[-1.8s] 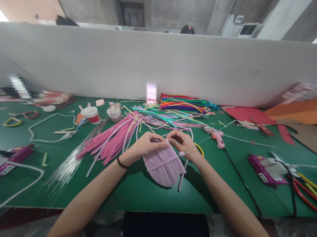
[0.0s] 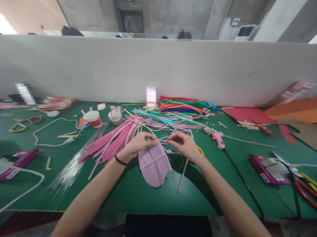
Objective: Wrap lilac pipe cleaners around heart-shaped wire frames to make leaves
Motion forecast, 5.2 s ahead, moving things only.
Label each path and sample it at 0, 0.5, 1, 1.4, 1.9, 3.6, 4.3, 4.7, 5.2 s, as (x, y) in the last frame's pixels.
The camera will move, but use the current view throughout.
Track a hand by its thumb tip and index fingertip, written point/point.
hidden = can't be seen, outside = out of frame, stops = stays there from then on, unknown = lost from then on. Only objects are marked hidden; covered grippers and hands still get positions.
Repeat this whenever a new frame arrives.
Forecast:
lilac pipe-cleaner leaf: (155, 164) (153, 151) (159, 151) (161, 160) (160, 161) (138, 130) (115, 119) (132, 125) (145, 135)
scissors with red and yellow handles: (197, 151) (197, 151) (197, 151) (190, 148) (191, 148) (178, 96) (191, 109) (166, 130) (179, 125)
left hand: (160, 143)/(159, 144) (154, 133)/(153, 133) (150, 132)/(151, 133) (159, 139)/(159, 143) (158, 139)/(158, 143) (126, 119)/(128, 119) (93, 112)/(96, 112) (113, 114)/(117, 115) (133, 122)/(136, 121)
right hand: (168, 142)/(168, 141) (171, 144)/(169, 141) (194, 152)/(197, 153) (190, 151)/(194, 149) (201, 151)/(199, 150) (170, 103)/(178, 106) (186, 110)/(186, 120) (160, 145)/(167, 138) (172, 133)/(179, 132)

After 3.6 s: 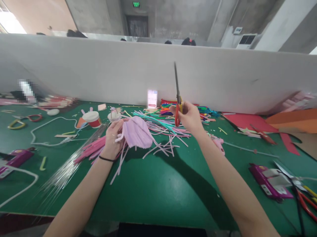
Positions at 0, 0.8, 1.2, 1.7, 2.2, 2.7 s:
lilac pipe-cleaner leaf: (137, 133) (114, 122) (131, 128) (144, 138) (154, 156) (154, 157)
scissors with red and yellow handles: (178, 102) (191, 118) (164, 137) (178, 131) (170, 151) (167, 154)
left hand: (125, 122)/(127, 122) (92, 114)/(95, 114) (112, 116)/(116, 117) (132, 125)/(135, 125) (148, 135)/(153, 137) (148, 135)/(154, 136)
right hand: (171, 108)/(178, 111) (186, 116)/(186, 126) (158, 150)/(166, 143) (172, 138)/(178, 137) (168, 160)/(173, 147) (168, 161)/(169, 151)

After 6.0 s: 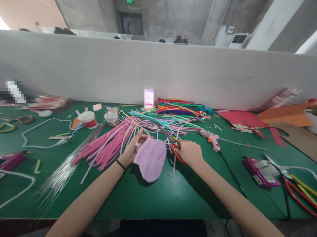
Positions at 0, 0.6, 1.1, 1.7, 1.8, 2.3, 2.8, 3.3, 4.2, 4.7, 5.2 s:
lilac pipe-cleaner leaf: (151, 159) (146, 179) (155, 152) (157, 154) (158, 153) (162, 152) (160, 153) (160, 154) (160, 154) (159, 153) (157, 155)
scissors with red and yellow handles: (172, 140) (180, 165) stops
left hand: (144, 131)/(149, 139) (154, 140)/(155, 149) (147, 133)/(155, 143) (153, 140)/(156, 143) (154, 140)/(156, 143) (151, 139)/(151, 144) (152, 141)/(150, 145) (153, 141)/(150, 146) (151, 142)/(150, 147) (151, 140)/(149, 145) (155, 143)/(155, 146)
right hand: (173, 146)/(180, 148) (156, 157)/(155, 155) (171, 142)/(170, 142) (172, 142)/(170, 143) (172, 142)/(171, 143) (176, 140)/(175, 142) (175, 141)/(173, 143) (173, 141)/(172, 143) (173, 141)/(171, 143) (174, 141)/(171, 142) (170, 143)/(170, 147)

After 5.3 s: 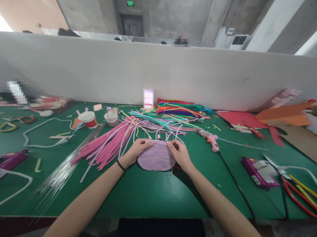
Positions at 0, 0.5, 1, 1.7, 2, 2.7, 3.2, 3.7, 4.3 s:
lilac pipe-cleaner leaf: (156, 155) (159, 160) (159, 163) (163, 157) (165, 150) (164, 143) (164, 143) (159, 145) (157, 146)
left hand: (155, 143)/(155, 146) (161, 147)/(162, 147) (161, 149)/(161, 149) (161, 152)/(162, 151) (160, 149)/(162, 146) (162, 148)/(162, 146) (161, 148)/(161, 145) (160, 144)/(158, 136) (159, 144)/(157, 137)
right hand: (168, 143)/(168, 147) (165, 146)/(164, 147) (164, 148)/(162, 148) (168, 143)/(167, 143) (173, 139)/(173, 139) (174, 137)/(173, 136) (168, 142)/(168, 136) (165, 144)/(162, 141) (164, 145)/(160, 143)

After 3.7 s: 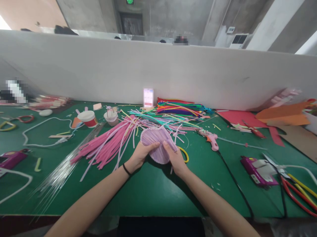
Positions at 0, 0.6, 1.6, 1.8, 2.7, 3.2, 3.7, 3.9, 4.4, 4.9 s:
lilac pipe-cleaner leaf: (158, 144) (157, 145) (161, 151) (160, 151) (162, 146) (163, 145) (162, 144) (162, 146) (165, 142) (164, 133)
left hand: (159, 144)/(158, 135) (159, 143)/(157, 136) (158, 147)/(160, 145) (158, 146)/(159, 145) (163, 148)/(163, 138) (161, 147)/(160, 141) (164, 152)/(162, 137) (164, 152)/(163, 136) (164, 153)/(165, 147) (156, 143)/(157, 143)
right hand: (165, 143)/(162, 140) (164, 144)/(160, 142) (164, 151)/(163, 146) (164, 151)/(162, 145) (166, 143)/(166, 140) (168, 142)/(167, 138) (166, 144)/(164, 140) (166, 143)/(164, 142) (170, 140)/(167, 138) (168, 142)/(166, 141)

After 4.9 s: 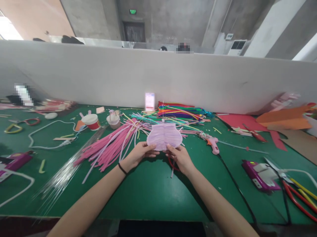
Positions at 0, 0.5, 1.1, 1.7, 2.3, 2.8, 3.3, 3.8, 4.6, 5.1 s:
lilac pipe-cleaner leaf: (164, 136) (168, 135) (167, 136) (166, 137) (164, 137) (166, 138) (166, 138) (164, 140) (161, 143) (159, 145)
left hand: (157, 146)/(158, 146) (155, 142)/(153, 145) (152, 140)/(151, 144) (149, 139)/(149, 143) (148, 138)/(148, 143) (151, 142)/(150, 145) (151, 142)/(150, 145) (150, 142)/(147, 146) (149, 145)/(145, 149) (147, 141)/(141, 147)

